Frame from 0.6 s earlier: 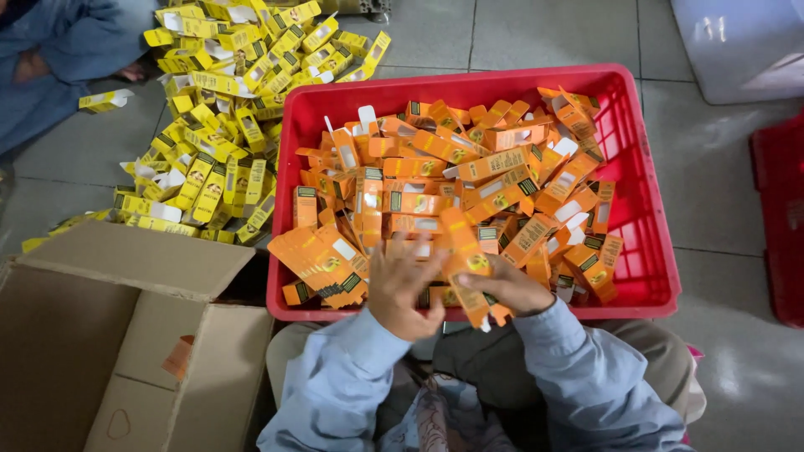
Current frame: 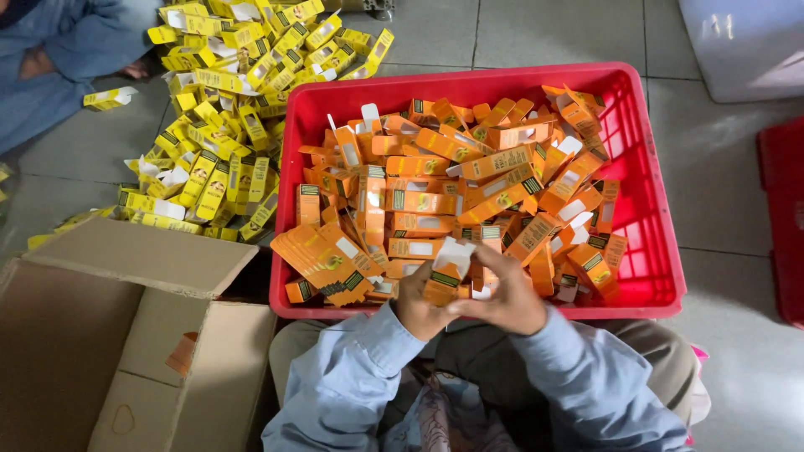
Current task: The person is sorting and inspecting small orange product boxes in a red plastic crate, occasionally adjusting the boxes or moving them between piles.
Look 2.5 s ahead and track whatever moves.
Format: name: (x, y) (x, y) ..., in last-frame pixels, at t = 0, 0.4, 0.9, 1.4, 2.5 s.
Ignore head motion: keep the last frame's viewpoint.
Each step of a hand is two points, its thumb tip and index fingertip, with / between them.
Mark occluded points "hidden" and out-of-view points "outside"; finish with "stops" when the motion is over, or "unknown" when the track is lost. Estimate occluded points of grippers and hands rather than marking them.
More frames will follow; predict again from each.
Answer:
small orange product box: (447, 275) (452, 268) (447, 273) (456, 288) (453, 298)
left hand: (478, 300)/(458, 274) (463, 284)/(445, 235) (462, 296)/(434, 242) (469, 308)/(444, 259) (448, 304)/(452, 309)
right hand: (447, 316)/(451, 248) (443, 281)/(459, 249) (442, 286)/(463, 246) (450, 297)/(457, 264) (461, 314)/(462, 317)

